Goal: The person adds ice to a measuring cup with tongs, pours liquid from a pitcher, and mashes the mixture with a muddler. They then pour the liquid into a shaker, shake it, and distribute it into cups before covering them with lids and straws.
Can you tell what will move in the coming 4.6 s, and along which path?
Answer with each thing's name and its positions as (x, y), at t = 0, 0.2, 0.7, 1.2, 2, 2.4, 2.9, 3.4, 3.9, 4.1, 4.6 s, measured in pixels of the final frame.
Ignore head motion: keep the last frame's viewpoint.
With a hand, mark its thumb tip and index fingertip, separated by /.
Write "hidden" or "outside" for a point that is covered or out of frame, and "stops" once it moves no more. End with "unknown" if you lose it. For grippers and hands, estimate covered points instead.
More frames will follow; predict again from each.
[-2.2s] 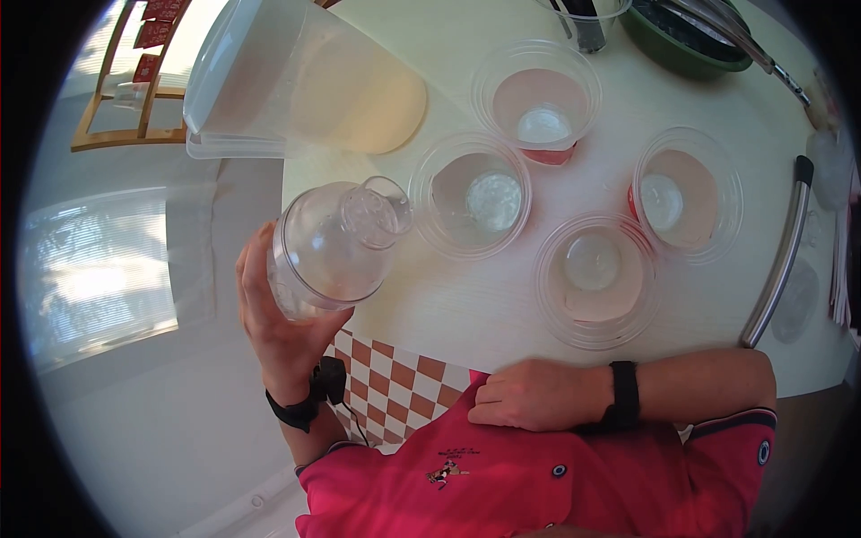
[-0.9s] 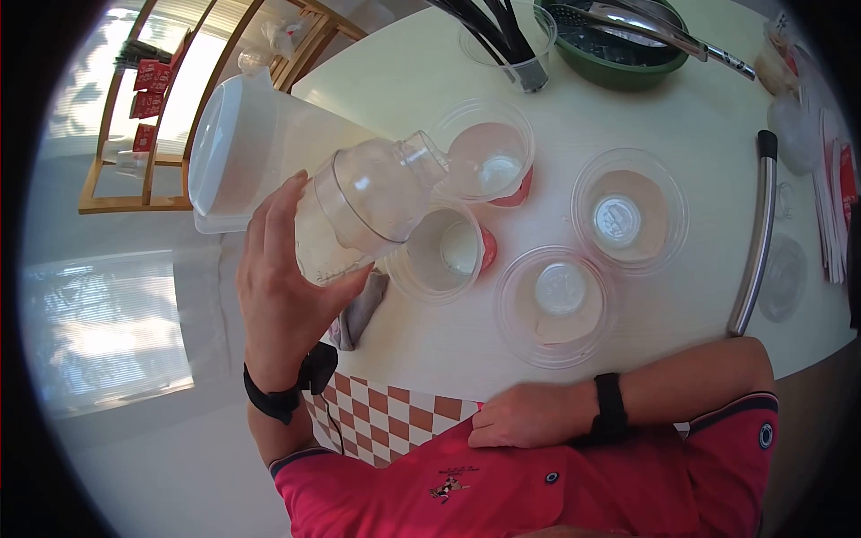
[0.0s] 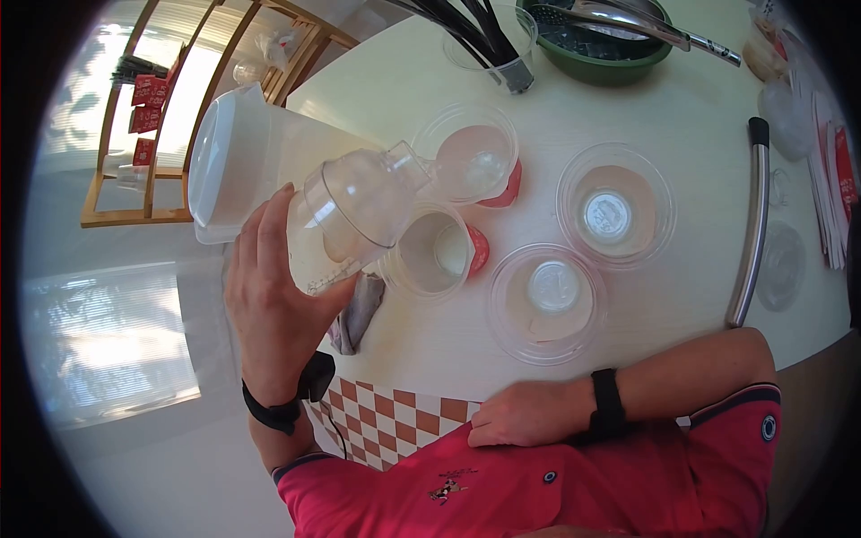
clear plastic shaker cup with measuring marks: (317, 238) (315, 239) (323, 248) (354, 258) (424, 211) (422, 213) (416, 213) (406, 240) (374, 301) (374, 303) (389, 311)
clear domed shaker strainer lid: (368, 193) (366, 193) (368, 192) (423, 206) (526, 205) (523, 205) (518, 205) (508, 223) (462, 294) (462, 299) (480, 305)

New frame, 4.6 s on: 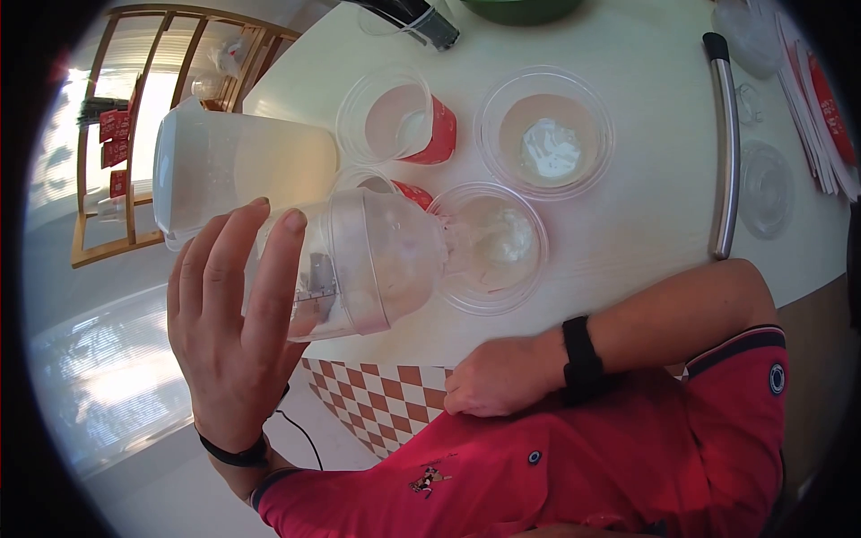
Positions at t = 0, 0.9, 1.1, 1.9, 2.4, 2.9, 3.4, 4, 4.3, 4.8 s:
clear plastic shaker cup with measuring marks: (309, 273) (323, 288) (320, 290) (378, 280) (422, 272) (387, 290) (368, 289) (382, 324) (373, 317) (337, 326)
clear domed shaker strainer lid: (401, 256) (431, 266) (441, 268) (499, 270) (538, 265) (502, 268) (476, 264) (488, 295) (472, 274) (443, 272)
lemon slice: hidden (390, 288) (386, 290) (450, 295) (499, 298) (458, 304) (430, 306) (447, 336) (436, 318) (434, 318)
left hand: (319, 292)/(296, 215) (279, 312)/(299, 227) (267, 308)/(321, 226) (320, 299)/(414, 202) (340, 295)/(466, 180) (290, 343)/(430, 183) (284, 367)/(385, 197) (303, 387)/(410, 234) (276, 386)/(365, 216) (259, 389)/(326, 215)

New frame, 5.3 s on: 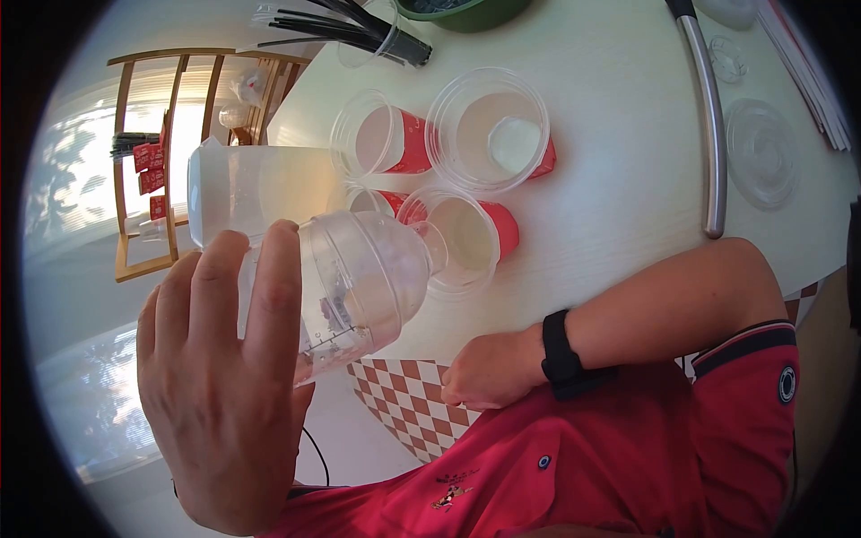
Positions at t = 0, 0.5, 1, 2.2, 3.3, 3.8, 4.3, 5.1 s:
clear plastic shaker cup with measuring marks: (307, 303) (320, 297) (322, 291) (302, 294) (305, 297) (307, 296) (304, 303) (300, 312)
clear domed shaker strainer lid: (391, 265) (405, 267) (406, 260) (394, 263) (392, 271) (395, 270) (392, 276) (353, 271)
left hand: (268, 361)/(282, 233) (271, 352)/(291, 225) (277, 345)/(296, 225) (273, 350)/(279, 229) (277, 352)/(279, 240) (283, 348)/(283, 241) (285, 349)/(280, 243) (342, 328)/(270, 266)

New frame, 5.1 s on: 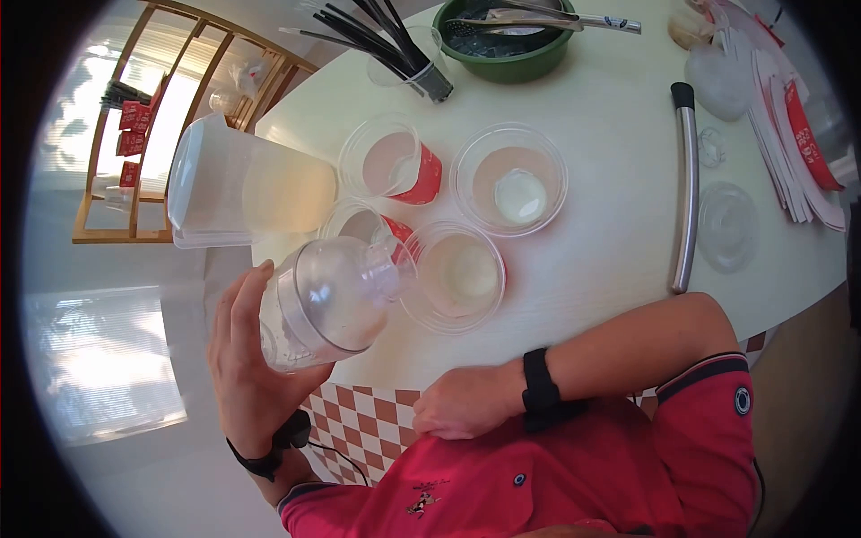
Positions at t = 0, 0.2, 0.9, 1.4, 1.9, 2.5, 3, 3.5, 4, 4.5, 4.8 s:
clear plastic shaker cup with measuring marks: (285, 323) (306, 343) (363, 389) (399, 362) (403, 366) (409, 373) (422, 377) (422, 382) (424, 384) (446, 390) (455, 392)
clear domed shaker strainer lid: (348, 289) (309, 304) (319, 390) (425, 357) (414, 371) (396, 396) (440, 397) (447, 399) (449, 414) (378, 453) (641, 326)
lemon slice: hidden (346, 333) hidden hidden hidden hidden hidden hidden hidden (449, 392) (453, 391)
left hand: (323, 347)/(265, 266) (350, 364)/(263, 307) (356, 400)/(305, 330) (444, 396)/(381, 333) unknown
right hand: (437, 435)/(430, 431) (435, 435)/(430, 434) (456, 458)/(452, 449) (713, 160)/(728, 104) (710, 141)/(721, 99) (370, 435)/(344, 355) (403, 426)/(378, 387) (402, 435)/(367, 394) (399, 438)/(366, 406) (433, 497)/(375, 397) (805, 139)/(711, 114)

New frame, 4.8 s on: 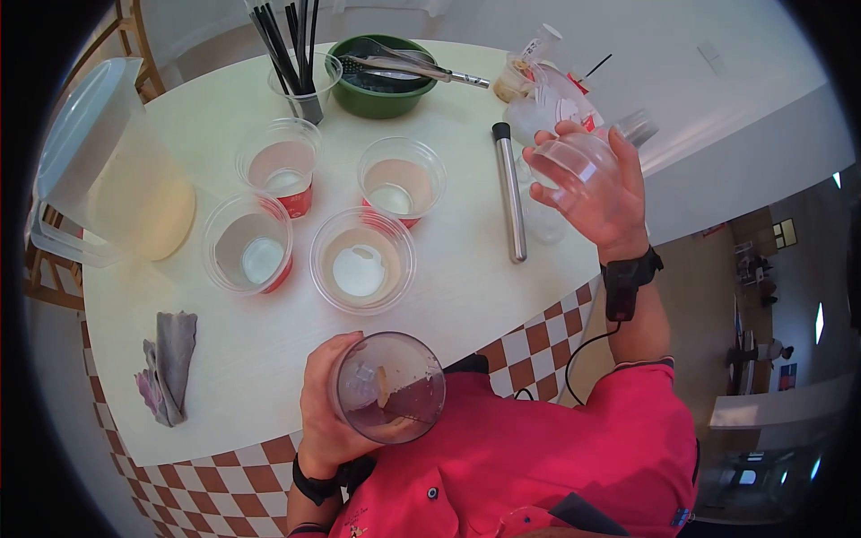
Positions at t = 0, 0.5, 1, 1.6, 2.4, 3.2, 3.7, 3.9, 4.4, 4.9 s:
clear plastic shaker cup with measuring marks: (385, 386) (383, 387) (387, 393) (389, 396) (392, 397) (384, 386) (342, 396) (318, 414) (278, 391) (236, 281)
clear domed shaker strainer lid: (581, 175) (557, 153) (543, 157) (538, 162) (529, 164) (526, 159) stops
perforated metal tongs: (401, 66) (401, 66) (401, 66) (401, 66) (401, 66) (401, 66) (401, 66) (401, 66) (391, 60) (428, 5)
lemon slice: (382, 386) (381, 385) (374, 386) (371, 388) hidden (372, 391) (341, 397) (291, 410) (240, 375) (197, 271)
left hand: (410, 415)/(351, 342) (406, 413)/(354, 345) (409, 423)/(348, 343) (412, 420)/(349, 344) (411, 421)/(352, 347) (407, 423)/(343, 341) (385, 426)/(273, 352) (352, 425)/(224, 377) (315, 394)/(159, 339) (284, 298)/(101, 228)
right hand: (610, 128)/(555, 126) (545, 172)/(546, 148) (531, 152)/(531, 149) (520, 157)/(521, 152) (508, 162)/(506, 156) (499, 178)/(478, 136) (480, 95)/(476, 50) (434, 62)/(436, 30) (398, 67)/(409, 52) (440, 19)/(448, 14)

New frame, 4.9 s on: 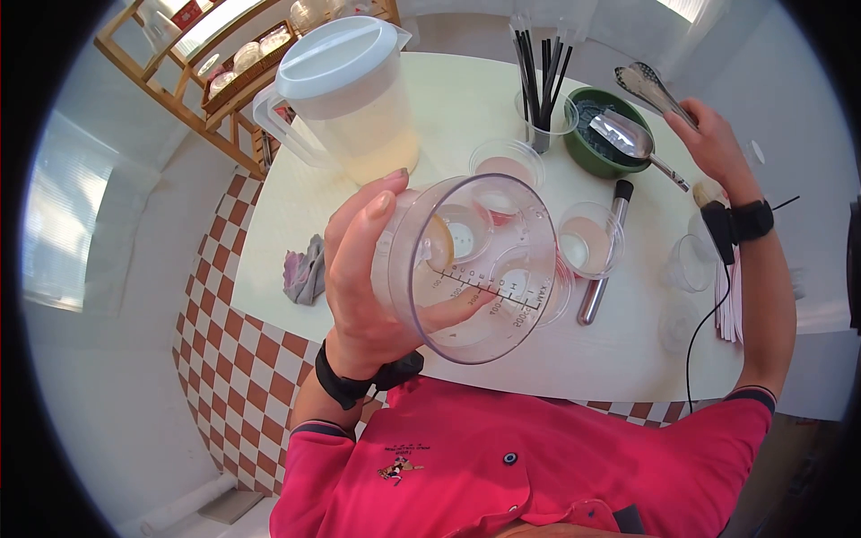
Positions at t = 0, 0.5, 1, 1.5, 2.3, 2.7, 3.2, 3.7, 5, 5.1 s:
clear plastic shaker cup with measuring marks: (461, 266) (444, 250) (443, 251) (467, 252) (515, 204) (525, 196) (450, 213) (475, 199) (624, 100) (623, 103)
perforated metal tongs: (662, 97) (616, 290) (482, 236) (509, 241) (662, 211) (762, 151) (754, 190) (770, 183) (730, 309) (731, 318)
lemon slice: (437, 245) (421, 217) hidden hidden (542, 173) (712, 99) (738, 170) hidden hidden hidden
left hand: (476, 287)/(386, 187) (480, 248)/(343, 209) (466, 243)/(370, 218) (482, 250)/(398, 218) (518, 265)/(448, 148) (536, 258)/(471, 137) (495, 273)/(401, 153) (502, 258)/(423, 123) (597, 117)/(636, 74) (595, 118)/(633, 77)
right hand: (668, 115)/(676, 109) (674, 372)/(682, 283) (531, 305)/(605, 276) (541, 289)/(595, 272) (719, 263)/(718, 266) (784, 196)/(774, 213) (756, 199)/(754, 216) (769, 201)/(768, 219) (728, 345)/(736, 331) (729, 353)/(737, 340)

